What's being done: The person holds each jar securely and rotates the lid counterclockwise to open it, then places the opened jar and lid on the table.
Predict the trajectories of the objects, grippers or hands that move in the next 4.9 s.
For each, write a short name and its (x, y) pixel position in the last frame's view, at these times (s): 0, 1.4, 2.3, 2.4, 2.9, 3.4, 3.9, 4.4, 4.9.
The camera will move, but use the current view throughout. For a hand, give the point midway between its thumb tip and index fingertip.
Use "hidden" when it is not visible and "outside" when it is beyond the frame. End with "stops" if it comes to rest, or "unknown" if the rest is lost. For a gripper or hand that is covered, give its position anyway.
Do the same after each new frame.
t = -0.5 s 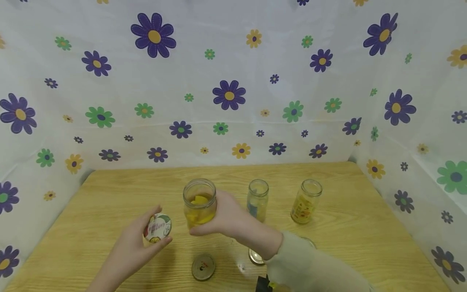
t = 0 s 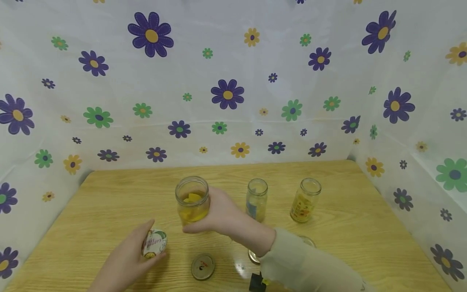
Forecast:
glass jar of yellow fruit: (193, 201) (171, 212) (168, 220) (168, 220) (166, 221) (164, 218) (158, 216) (157, 213) (156, 212)
white and green printed lid: (154, 243) (158, 259) (159, 262) (159, 262) (157, 265) stops
left hand: (159, 230) (162, 249) (161, 251) (162, 252) (162, 253) (161, 254) (160, 256) stops
right hand: (178, 210) (161, 219) (164, 226) (163, 227) (162, 226) (160, 223) (158, 221) (156, 218) (157, 217)

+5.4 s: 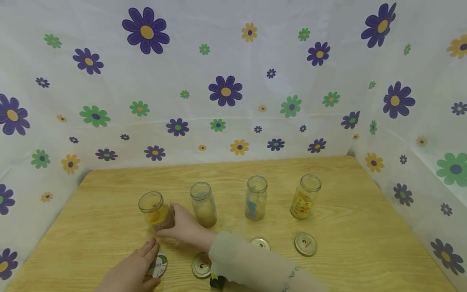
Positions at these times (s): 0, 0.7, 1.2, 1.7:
right hand: (161, 214) (173, 234) (191, 241) unknown

